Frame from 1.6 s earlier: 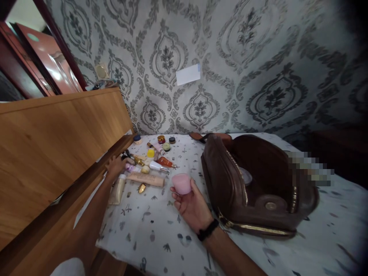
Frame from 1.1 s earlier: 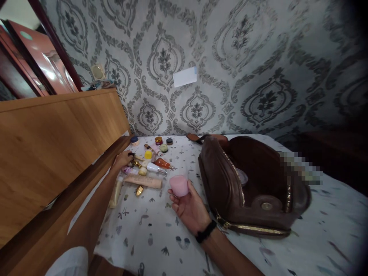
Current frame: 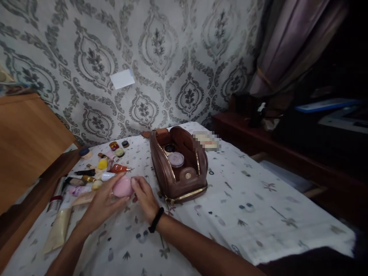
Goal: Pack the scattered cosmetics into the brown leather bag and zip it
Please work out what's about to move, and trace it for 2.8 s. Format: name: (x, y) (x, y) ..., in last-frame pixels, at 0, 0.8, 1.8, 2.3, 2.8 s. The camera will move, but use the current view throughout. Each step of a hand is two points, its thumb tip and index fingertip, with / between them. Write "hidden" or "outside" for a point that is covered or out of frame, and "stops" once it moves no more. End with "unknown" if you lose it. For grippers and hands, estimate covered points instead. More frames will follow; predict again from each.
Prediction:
pink round jar: (122, 187) (160, 159) hidden hidden hidden
left hand: (126, 194)/(124, 174) (151, 190)/(147, 171) (196, 206)/(202, 197) (193, 205)/(198, 200) (190, 207)/(196, 204)
right hand: (130, 179)/(128, 181) (152, 165)/(156, 151) (181, 173)/(179, 163) unknown

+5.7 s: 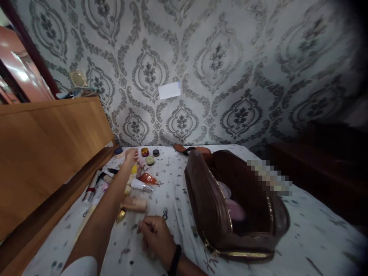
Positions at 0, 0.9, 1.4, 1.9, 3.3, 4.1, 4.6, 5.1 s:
cream jar with navy blue lid: (119, 153) (119, 153) (119, 153) (119, 153) hidden (148, 192) (163, 199) (160, 203)
red jar with gold lid: (145, 152) (146, 151) (153, 159) (168, 178) stops
right hand: (136, 220)/(138, 236) (139, 224)/(140, 237) (140, 222)/(139, 235) (138, 220)/(139, 235) (138, 231)/(140, 238) (158, 194)/(155, 193) (171, 196)/(165, 199) (169, 196)/(158, 208)

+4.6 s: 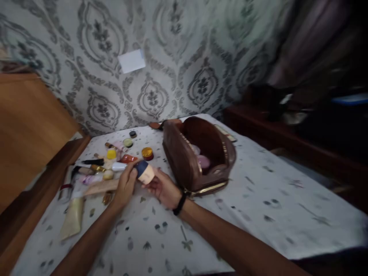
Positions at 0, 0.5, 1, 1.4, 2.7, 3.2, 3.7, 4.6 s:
cream jar with navy blue lid: (144, 172) (139, 176) (134, 180) (134, 180) (142, 187) (150, 182) (208, 175) (216, 139)
left hand: (136, 168)/(141, 163) (132, 174)/(139, 166) (132, 175)/(139, 164) (130, 174)/(140, 165) (130, 177)/(139, 171) unknown
right hand: (151, 166)/(147, 172) (150, 167)/(141, 181) (145, 173)/(140, 178) (146, 170)/(141, 177) (144, 184)/(136, 179) (152, 172)/(136, 182) (196, 162)/(172, 160) (207, 154)/(202, 143)

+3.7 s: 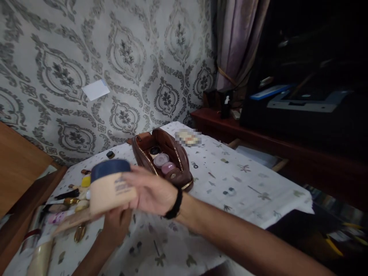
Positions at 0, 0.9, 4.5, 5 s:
cream jar with navy blue lid: (113, 186) (158, 152) hidden (159, 168)
left hand: (150, 202)/(147, 182) (171, 194)/(179, 188) (166, 197)/(177, 185) (166, 197)/(177, 185)
right hand: (119, 176)/(105, 177) (163, 162)/(158, 153) unknown

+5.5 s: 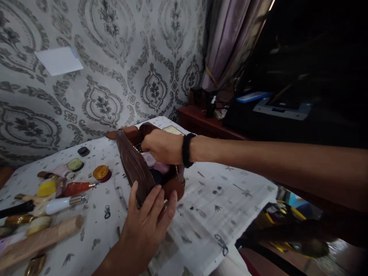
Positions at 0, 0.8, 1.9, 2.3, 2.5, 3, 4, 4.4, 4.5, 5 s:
left hand: (163, 208)/(174, 194) (164, 208)/(175, 195) (165, 215)/(171, 207) (167, 215)/(172, 212) (165, 215)/(173, 210) (163, 216)/(172, 213) (164, 216)/(174, 202) stops

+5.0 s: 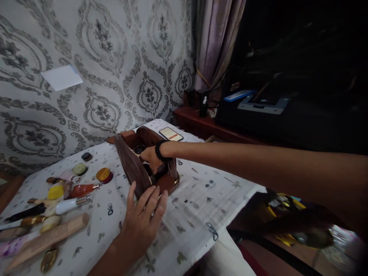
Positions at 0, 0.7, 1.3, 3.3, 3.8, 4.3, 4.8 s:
right hand: (155, 175)/(150, 171) (162, 171)/(153, 166) (155, 179)/(147, 167) (148, 164)/(148, 156) (155, 180)/(139, 176) (157, 174)/(142, 157) (155, 174)/(144, 156)

